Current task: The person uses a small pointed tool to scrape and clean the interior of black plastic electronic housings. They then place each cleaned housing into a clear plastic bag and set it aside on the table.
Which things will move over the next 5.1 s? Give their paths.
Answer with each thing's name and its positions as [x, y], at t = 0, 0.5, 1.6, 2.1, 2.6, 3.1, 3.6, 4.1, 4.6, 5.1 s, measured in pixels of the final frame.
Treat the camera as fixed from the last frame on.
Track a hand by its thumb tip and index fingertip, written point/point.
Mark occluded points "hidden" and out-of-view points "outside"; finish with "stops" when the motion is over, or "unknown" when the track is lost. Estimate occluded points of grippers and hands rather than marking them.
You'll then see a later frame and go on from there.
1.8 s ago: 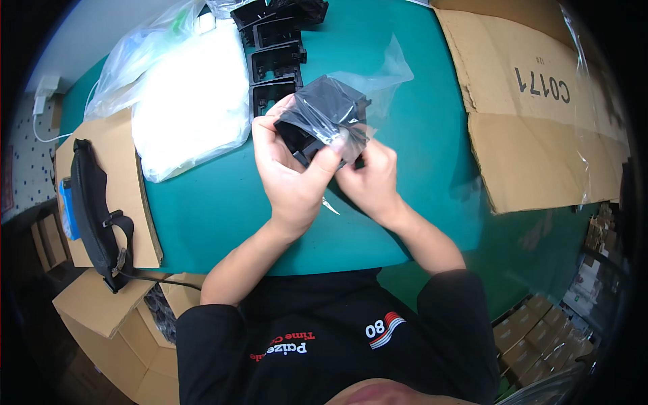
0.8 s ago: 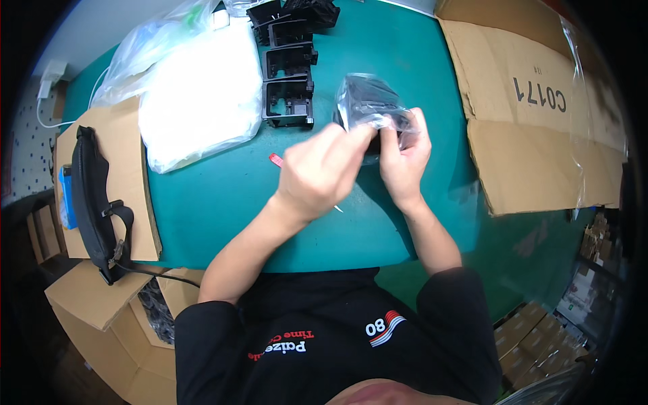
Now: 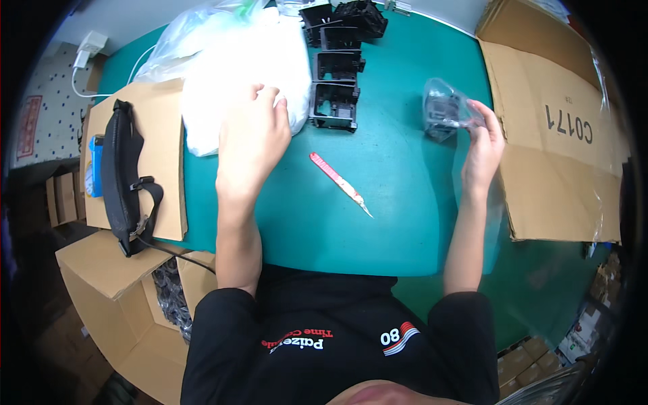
black plastic housing: [334, 105] [334, 105] [334, 105] [334, 105] [334, 105] [334, 105] [337, 105] [390, 169] [372, 157] [366, 154]
clear plastic bag: [449, 103] [467, 100] stops
clear plastic bag: hidden hidden [359, 148] [367, 182] [378, 165] [376, 161] [401, 153] [387, 121] [392, 118] [392, 125]
left hand: [279, 100]/[272, 92] [262, 98]/[258, 83] [348, 139]/[338, 145] [376, 180]/[355, 173] [354, 156]/[356, 153] [344, 149]/[353, 127] [339, 139]/[339, 114] [376, 192]/[384, 151] [355, 176]/[369, 137] [351, 167]/[353, 138]
right hand: [477, 122]/[470, 100] [481, 132]/[507, 120] [403, 132]/[414, 124] [367, 177]/[376, 182] [398, 155]/[403, 152] [407, 162]/[409, 159] [425, 146]/[412, 118] [407, 138]/[400, 113] [408, 140]/[403, 117] [396, 157]/[402, 153]

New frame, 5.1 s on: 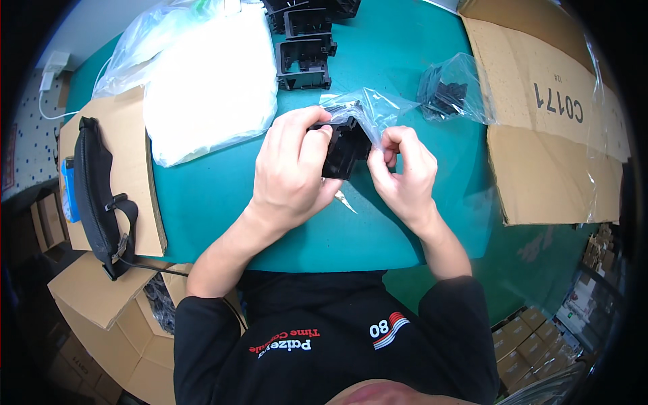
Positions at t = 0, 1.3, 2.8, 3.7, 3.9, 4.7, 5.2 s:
black plastic housing: [341, 147] [325, 128] [417, 132] [442, 133] stops
clear plastic bag: [370, 111] [334, 90] [422, 122] [447, 133] stops
clear plastic bag: hidden hidden hidden [344, 177] [327, 187] [318, 150] [343, 165]
left hand: [327, 161]/[325, 131] [346, 152]/[296, 119] [230, 97]/[223, 86] [349, 190]/[350, 169] [326, 152]/[319, 109] [358, 165]/[348, 172] [333, 161]/[316, 168]
right hand: [375, 146]/[382, 142] [333, 170]/[344, 165] [462, 114]/[444, 107] [332, 197]/[350, 114] [361, 152]/[363, 151] [326, 192]/[346, 171] [363, 157]/[373, 139]

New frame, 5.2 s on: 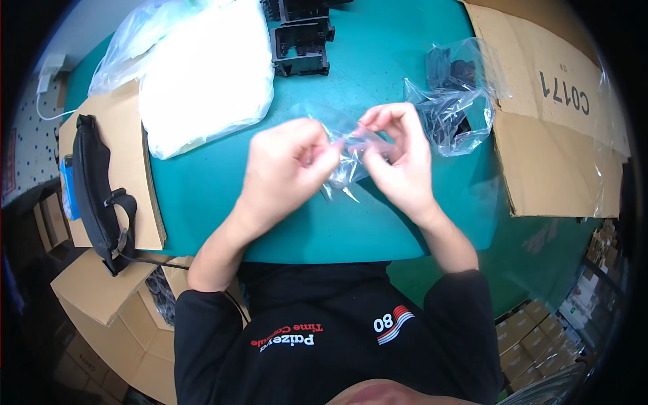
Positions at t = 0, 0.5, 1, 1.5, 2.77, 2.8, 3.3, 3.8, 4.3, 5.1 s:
black plastic housing: [302, 48] [302, 48] [302, 48] [301, 57] [336, 115] [337, 113] [358, 109] [365, 94] [418, 65] [418, 65]
clear plastic bag: [344, 152] [343, 137] [335, 127] [366, 106] [358, 87] [352, 82] [362, 94] [379, 105] [415, 61] [415, 61]
left hand: [334, 148]/[315, 156] [342, 142]/[333, 117] [337, 147]/[330, 88] [302, 83]/[291, 79] [334, 151]/[329, 108] [334, 150]/[321, 106] [346, 128]/[345, 107] [267, 99]/[260, 80] [236, 89]/[219, 71] [225, 80]/[217, 76]
right hand: [365, 143]/[375, 125] [365, 138]/[377, 143] [379, 137]/[354, 91] [387, 110]/[374, 93] [370, 139]/[378, 126] [369, 138]/[382, 124] [364, 122]/[389, 124] [424, 93]/[415, 68] [428, 102]/[476, 66] [369, 103]/[383, 72]

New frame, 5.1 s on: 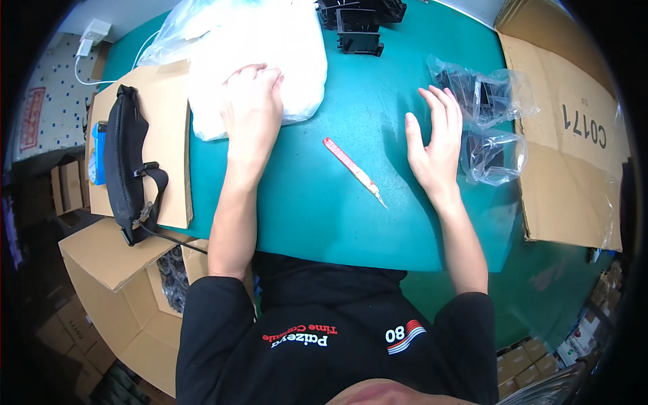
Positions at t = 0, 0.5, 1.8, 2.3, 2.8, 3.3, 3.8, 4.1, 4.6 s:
black plastic housing: [359, 42] [359, 42] [359, 42] [359, 42] [361, 35] [410, 147] [383, 126] [384, 121] [393, 115]
clear plastic bag: hidden [369, 170] [378, 144] [376, 136] [393, 128] [401, 96] [396, 95] [396, 102] [401, 95]
left hand: [278, 77]/[271, 71] [384, 150]/[378, 133] [376, 156]/[366, 153] [346, 120]/[348, 109] [359, 49]/[359, 25] [380, 159]/[404, 118] [364, 148]/[377, 103] [370, 143]/[375, 100] [385, 127]/[384, 89]
right hand: [408, 119]/[423, 92] [368, 170]/[372, 149] [395, 146]/[404, 120] [408, 134]/[417, 134] [419, 115]/[403, 104] [432, 115]/[407, 97] [416, 124]/[417, 98] [400, 147]/[406, 133] [380, 140]/[400, 135]

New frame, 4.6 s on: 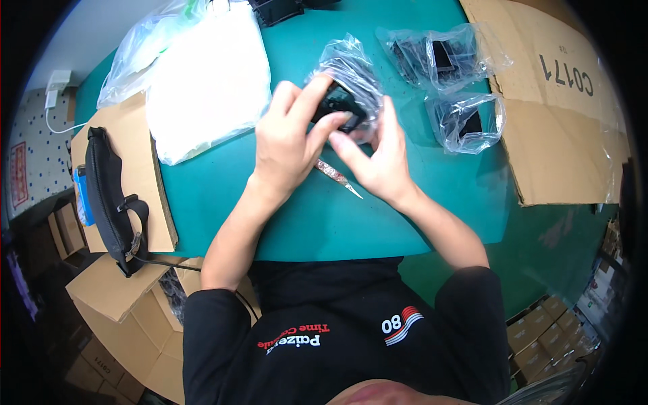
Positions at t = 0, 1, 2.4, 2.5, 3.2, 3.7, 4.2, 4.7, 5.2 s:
black plastic housing: [344, 99] [393, 39] stops
clear plastic bag: [349, 76] [391, 37] stops
clear plastic bag: hidden hidden [347, 143] [338, 144] [320, 119] [310, 116] [322, 109] [338, 124] [334, 124]
clear plastic bag: hidden hidden [381, 92] [381, 89] [375, 134] [361, 167] [377, 167] [381, 133] [380, 126]
left hand: [339, 114]/[327, 74] [218, 86]/[208, 79] [316, 125]/[313, 109] [298, 105]/[295, 105] [298, 104]/[305, 106] [344, 135]/[320, 136] [331, 132]/[310, 126] [310, 121]/[308, 118] [301, 123]/[297, 102]
right hand: [336, 128]/[357, 119] [390, 96]/[422, 50] [364, 109]/[360, 112] [370, 105]/[366, 111] [371, 103]/[366, 98] [345, 179]/[354, 163] [365, 124]/[369, 129] [355, 125]/[373, 113] [373, 122]/[370, 101]

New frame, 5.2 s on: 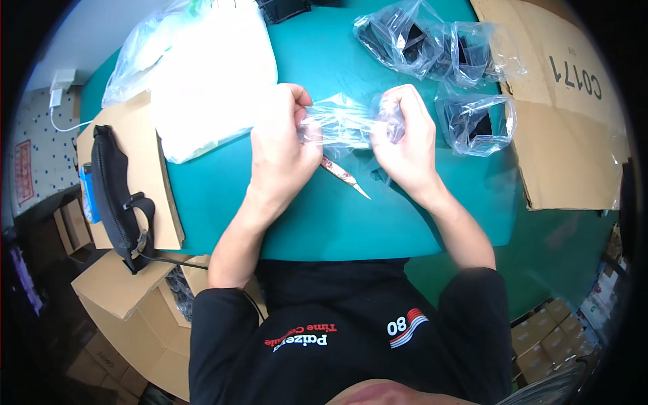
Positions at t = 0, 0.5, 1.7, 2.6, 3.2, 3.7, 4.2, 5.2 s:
black plastic housing: [286, 9] [286, 9] [351, 133] [348, 126] [333, 104] [357, 107] [362, 98] [385, 91]
clear plastic bag: [342, 124] [341, 130] [366, 95] [351, 95] [342, 84] [350, 88] [369, 105] [390, 86]
clear plastic bag: [389, 127] [382, 170] [388, 166] [395, 136] [383, 138] [376, 157] [403, 160] [377, 146]
left hand: [309, 123]/[305, 101] [280, 23]/outside [329, 160]/[341, 115] [335, 153]/[333, 113] [342, 124]/[302, 99] [335, 117]/[331, 106] [332, 104]/[330, 91] [348, 154]/[348, 140]
right hand: [382, 123]/[379, 101] [354, 124]/[353, 114] [387, 92]/[371, 92] [382, 113]/[383, 105] [374, 126]/[384, 108] [376, 110]/[392, 106] [411, 95]/[411, 71] [374, 138]/[398, 126]

